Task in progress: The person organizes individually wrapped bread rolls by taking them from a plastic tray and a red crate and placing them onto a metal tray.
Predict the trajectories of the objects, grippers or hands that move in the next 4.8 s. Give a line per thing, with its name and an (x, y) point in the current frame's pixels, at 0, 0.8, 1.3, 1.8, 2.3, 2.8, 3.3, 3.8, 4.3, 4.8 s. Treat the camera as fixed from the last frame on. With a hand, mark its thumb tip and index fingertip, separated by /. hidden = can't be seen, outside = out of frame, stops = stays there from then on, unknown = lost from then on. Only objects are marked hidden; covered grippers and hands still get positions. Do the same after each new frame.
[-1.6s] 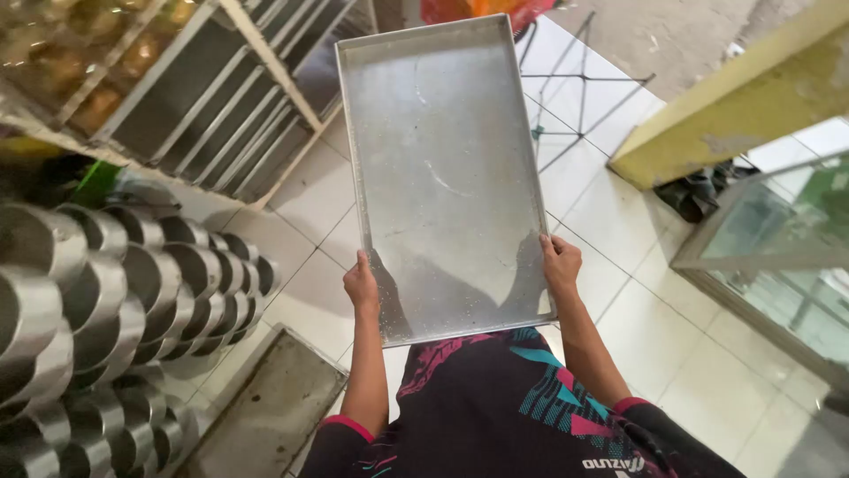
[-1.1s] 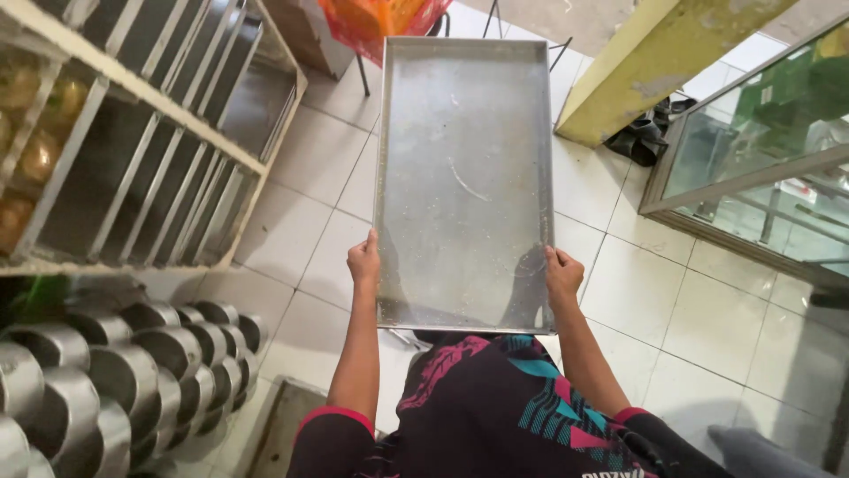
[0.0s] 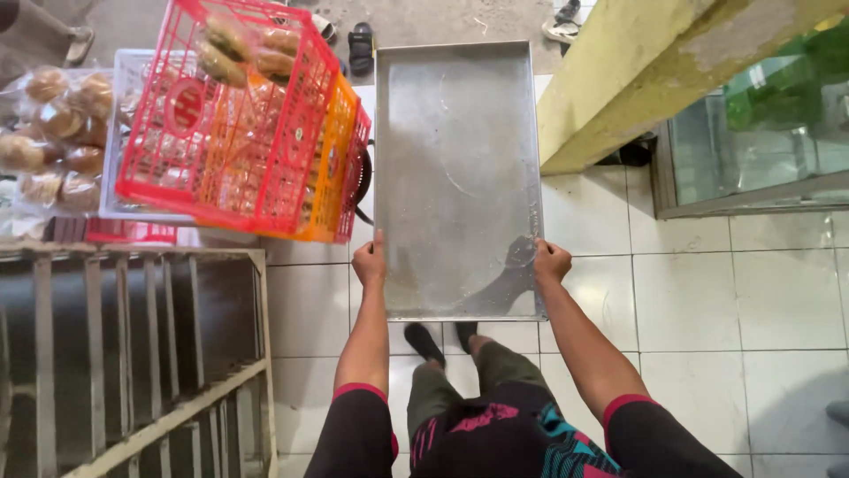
rectangular metal tray: (458, 179) (460, 167) (516, 203) stops
wrapped bun with green label: (222, 65) (222, 65) (222, 65) (222, 65) (222, 65) (222, 65) (222, 65) (284, 138) (284, 145) (303, 164)
left hand: (380, 231)/(383, 255) (381, 215)/(382, 227) (380, 253)/(368, 252) (353, 435)/(355, 419) (383, 409)/(380, 408) (248, 452)/(263, 450) (149, 278)/(158, 265) (261, 158)/(244, 136) (258, 158)/(254, 144) (221, 172)/(235, 164)
right hand: (537, 240)/(541, 242) (530, 232)/(531, 236) (534, 262)/(547, 263) (542, 422)/(543, 424) (534, 398)/(536, 398) (580, 319)/(579, 314) (337, 223)/(336, 201) (277, 176)/(291, 144) (256, 172)/(268, 145) (266, 200)/(281, 173)

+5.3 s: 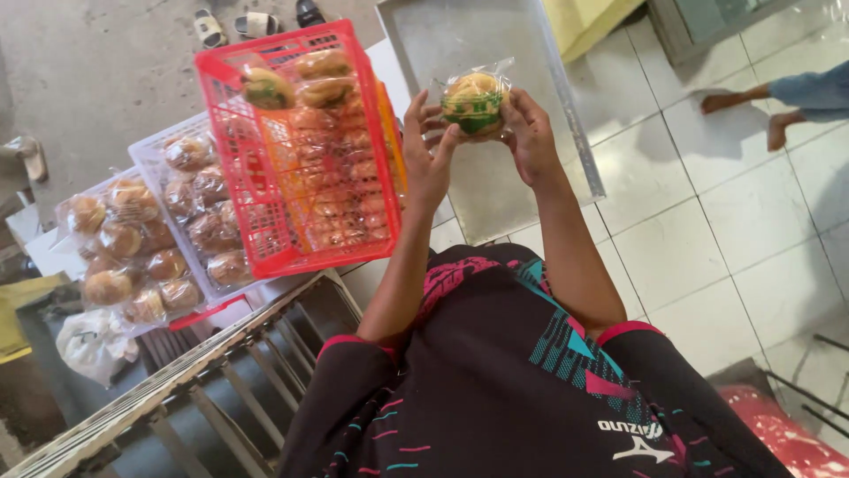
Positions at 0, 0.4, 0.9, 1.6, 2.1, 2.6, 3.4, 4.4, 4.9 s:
wrapped bun with green label: (474, 104) (513, 151) (512, 162) (505, 155) (495, 195) stops
wrapped bun with green label: (326, 92) (326, 92) hidden hidden hidden (385, 53) (358, 95) (540, 113) (533, 138)
left hand: (458, 124)/(425, 91) (501, 158)/(488, 144) (505, 164)/(490, 161) (495, 158)/(481, 158) (486, 75)/(499, 70) (370, 121)/(379, 117) (330, 102)/(326, 85) (517, 124)/(505, 119) (518, 142)/(517, 152)
right hand: (503, 102)/(494, 96) (532, 145)/(533, 138) (521, 163)/(526, 157) (522, 152)/(526, 142) (499, 40)/(506, 20) (399, 41)/(399, 26) (386, 63)/(388, 59) (555, 117)/(557, 105) (548, 138)/(544, 135)

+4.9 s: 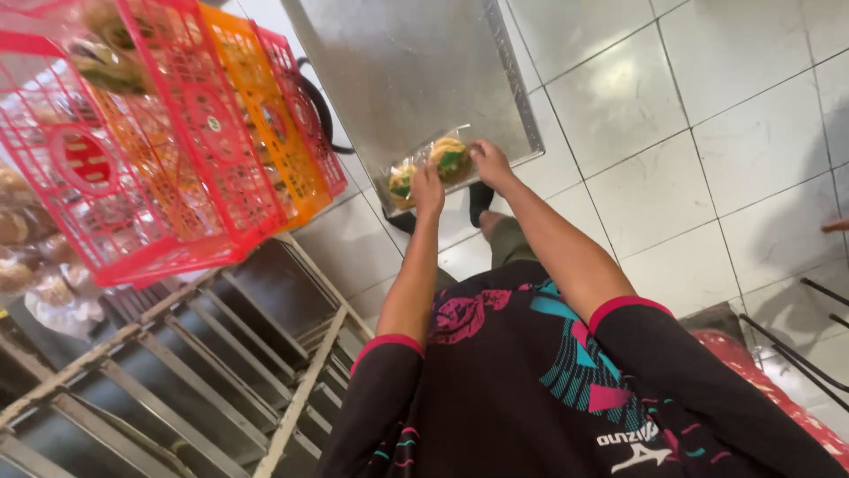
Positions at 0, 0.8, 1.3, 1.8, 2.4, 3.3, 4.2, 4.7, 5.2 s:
wrapped bun with green label: (450, 159) (440, 225) stops
wrapped bun with green label: (106, 66) (106, 66) (106, 66) (178, 122) (205, 131) (371, 148) (495, 108) (499, 99) (494, 122)
left hand: (432, 164)/(436, 169) (391, 189)/(398, 186) (188, 281)/(206, 269) (142, 151)/(140, 137) (170, 140)/(163, 124) (322, 132)/(324, 105) (469, 115)/(461, 101) (482, 108)/(478, 107) (476, 135)/(473, 133)
right hand: (471, 151)/(470, 144) (471, 145)/(475, 130) (316, 200)/(311, 188) (190, 187)/(199, 167) (213, 129)/(214, 132) (404, 151)/(396, 135) (504, 109)/(512, 88) (515, 104)/(520, 83) (505, 128)/(514, 103)

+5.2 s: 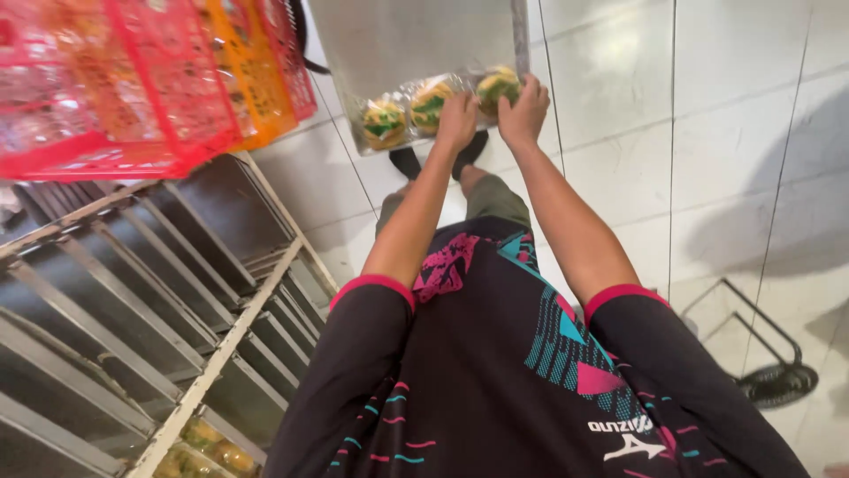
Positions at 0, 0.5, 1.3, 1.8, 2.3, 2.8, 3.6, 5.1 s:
wrapped bun with green label: (497, 90) (501, 133) stops
wrapped bun with green label: hidden hidden outside outside outside outside (401, 29) (395, 36)
left hand: (475, 100)/(472, 97) (318, 183)/(332, 155) outside outside outside outside (351, 20)/(346, 7) (348, 42)/(340, 33)
right hand: (507, 100)/(523, 74) (419, 80)/(427, 43) outside outside outside outside (424, 19)/(413, 8) (430, 18)/(427, 10)

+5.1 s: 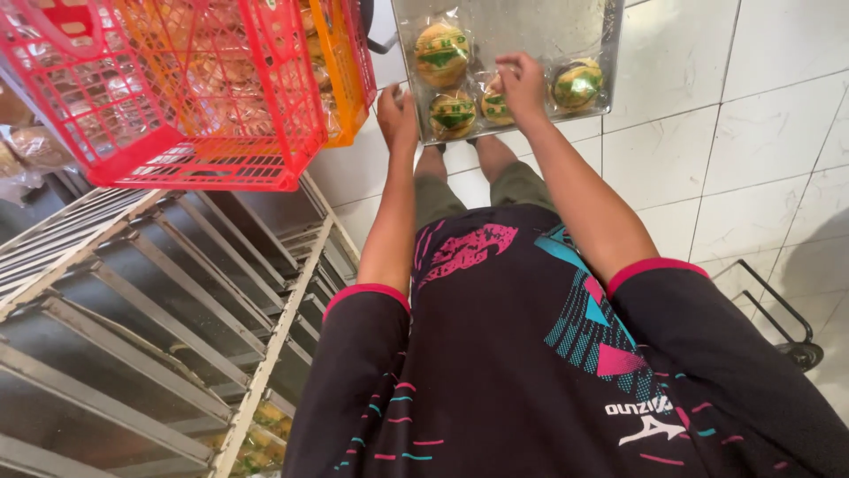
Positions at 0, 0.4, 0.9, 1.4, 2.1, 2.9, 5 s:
red plastic crate: (166, 86) (166, 86) (166, 86) (339, 100) (374, 117) (452, 67) (455, 107)
left hand: (408, 95)/(398, 83) (390, 173)/(389, 170) (246, 273)/(249, 253) (217, 204)/(203, 156) (269, 161)/(247, 102) (410, 27)/outside (469, 67)/(486, 57)
right hand: (501, 69)/(497, 61) (569, 125)/(567, 114) (544, 126)/(562, 101) (407, 165)/(434, 106) (460, 172)/(463, 154) (516, 152)/(532, 134) unknown

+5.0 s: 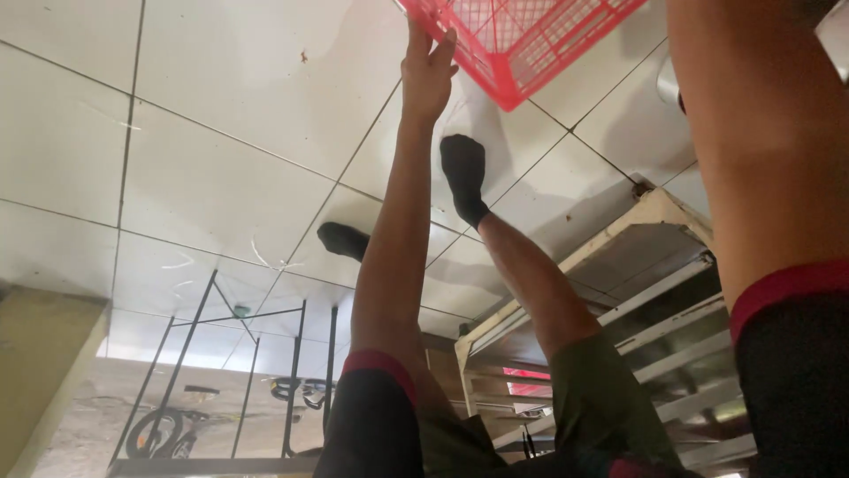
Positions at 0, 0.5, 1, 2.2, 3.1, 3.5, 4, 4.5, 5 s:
red plastic crate: (524, 29) (548, 66) (634, 49) (634, 49) hidden hidden hidden hidden hidden
left hand: (448, 36)/(425, 1) (476, 62)/(467, 33) (462, 257)/(459, 229) outside/(456, 464) (475, 455)/(494, 403) (616, 468)/(607, 418) outside outside outside

